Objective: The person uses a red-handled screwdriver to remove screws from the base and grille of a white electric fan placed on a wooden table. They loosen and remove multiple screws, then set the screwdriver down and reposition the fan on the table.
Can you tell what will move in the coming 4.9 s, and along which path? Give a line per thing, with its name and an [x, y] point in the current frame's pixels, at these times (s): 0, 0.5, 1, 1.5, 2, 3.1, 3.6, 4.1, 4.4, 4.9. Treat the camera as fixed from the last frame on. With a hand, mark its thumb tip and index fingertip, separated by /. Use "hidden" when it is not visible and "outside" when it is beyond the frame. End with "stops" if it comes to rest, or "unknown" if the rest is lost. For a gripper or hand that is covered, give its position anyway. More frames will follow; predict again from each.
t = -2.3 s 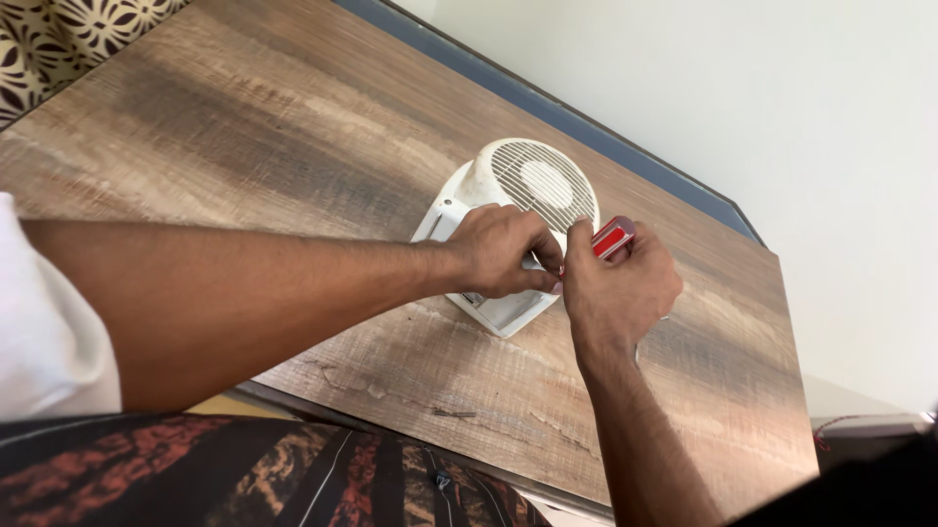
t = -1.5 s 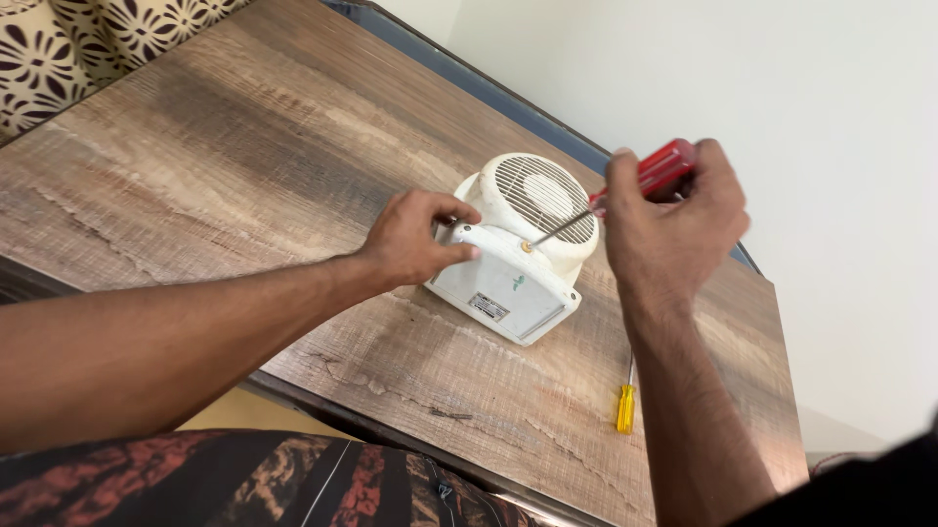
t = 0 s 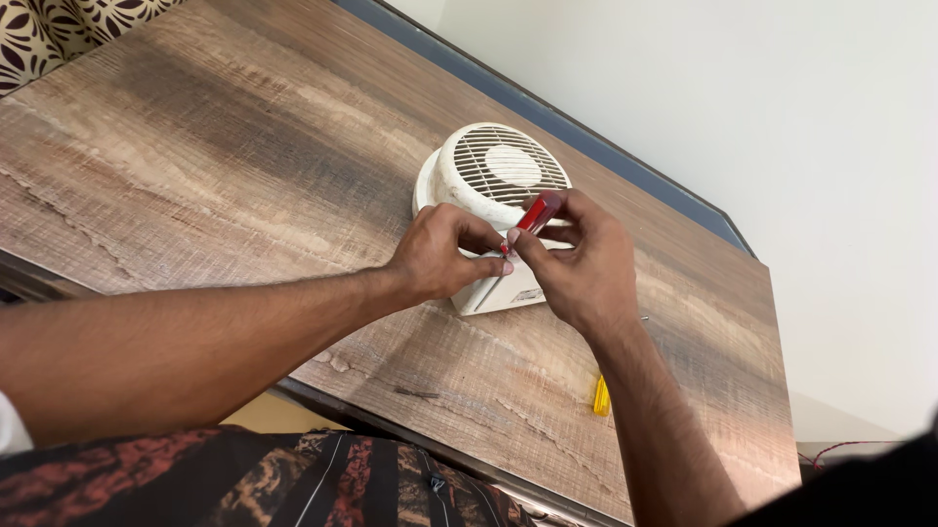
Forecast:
red-handled screwdriver: [522, 230] [525, 231] [527, 229] [522, 237] [523, 224] [605, 226] [595, 265] [587, 280] [591, 299] [599, 336]
left hand: [508, 272]/[502, 251] [507, 274]/[496, 253] [509, 274]/[499, 253] [508, 273]/[499, 254] [511, 266]/[499, 248] [605, 238]/[602, 227] [577, 291]/[587, 256] [567, 309]/[581, 271] [577, 326]/[578, 302] [590, 355]/[586, 337]
right hand: [517, 234]/[531, 211] [503, 228]/[540, 224] [503, 217]/[545, 221] [511, 236]/[542, 223] [509, 225]/[535, 206] [604, 264]/[622, 248] [573, 304]/[582, 304] [562, 321]/[570, 315] [587, 330]/[583, 323] [619, 362]/[618, 358]

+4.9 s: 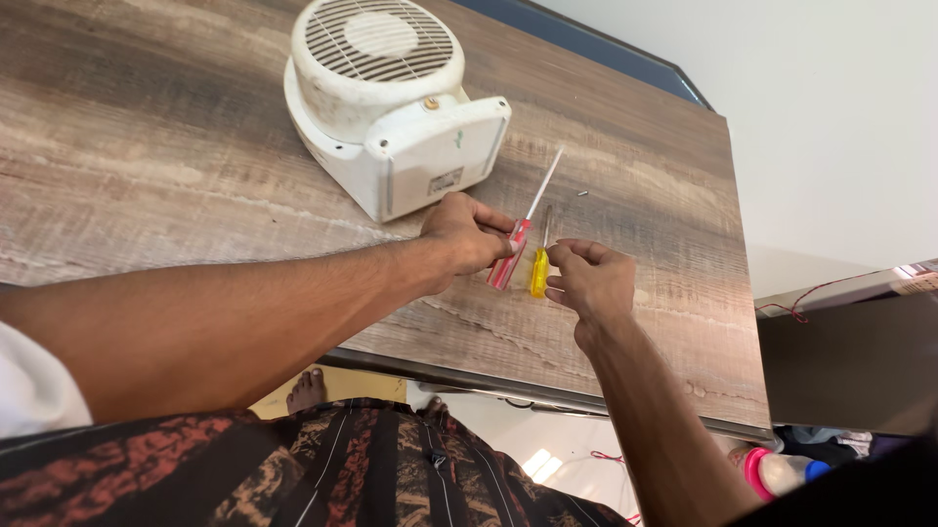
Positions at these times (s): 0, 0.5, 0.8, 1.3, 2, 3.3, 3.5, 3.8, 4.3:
white electric fan: [387, 102] [387, 102] [387, 102] [387, 102] [387, 102] [397, 122] [394, 121] [393, 126] [386, 143]
red-handled screwdriver: [523, 227] [553, 251] [553, 260] [580, 256] [614, 255] [621, 280] [623, 288] stops
yellow-handled screwdriver: [542, 253] [574, 251] [575, 255] [597, 253] [633, 257] [631, 271] stops
left hand: [519, 249]/[515, 233] [528, 267]/[521, 255] [525, 272]/[517, 262] [549, 268]/[541, 256] [584, 270]/[572, 256] [359, 76]/[300, 67] [360, 100]/[275, 94] [360, 109]/[286, 100] [290, 41]/[286, 93]
right hand: [551, 252]/[552, 249] [552, 276]/[556, 276] [545, 275]/[547, 275] [565, 274]/[565, 273] [598, 274]/[601, 279] [457, 117]/[510, 135] [430, 126]/[504, 138] [435, 135]/[497, 142] [477, 153]/[478, 148]

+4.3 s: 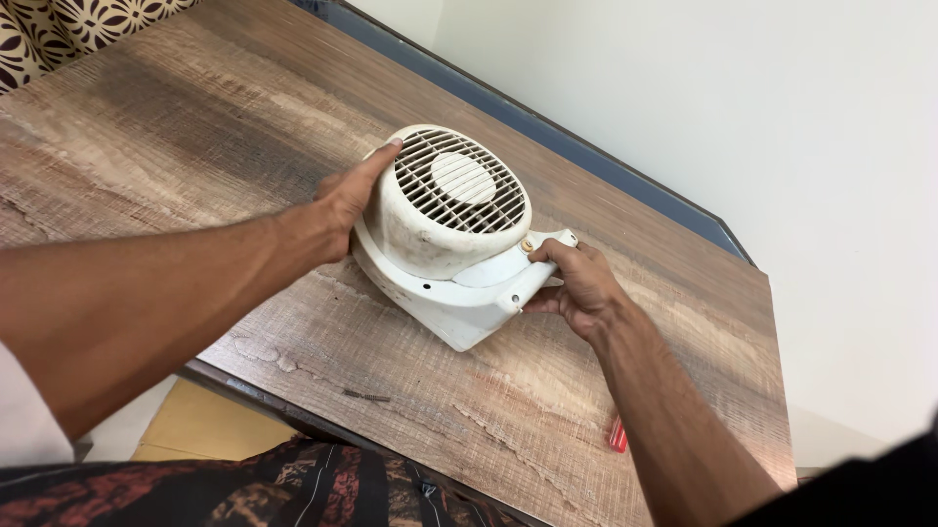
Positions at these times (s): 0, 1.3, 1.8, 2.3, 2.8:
white electric fan: [454, 234] [533, 220] [596, 248] [561, 245] [569, 251]
left hand: [397, 147]/[382, 181] [568, 169]/[437, 156] [557, 169]/[529, 174] [478, 186]/[475, 129] [480, 178]/[473, 158]
right hand: [534, 255]/[535, 250] [482, 292]/[591, 202] [531, 284]/[644, 241] [564, 293]/[632, 222] [627, 292]/[643, 203]

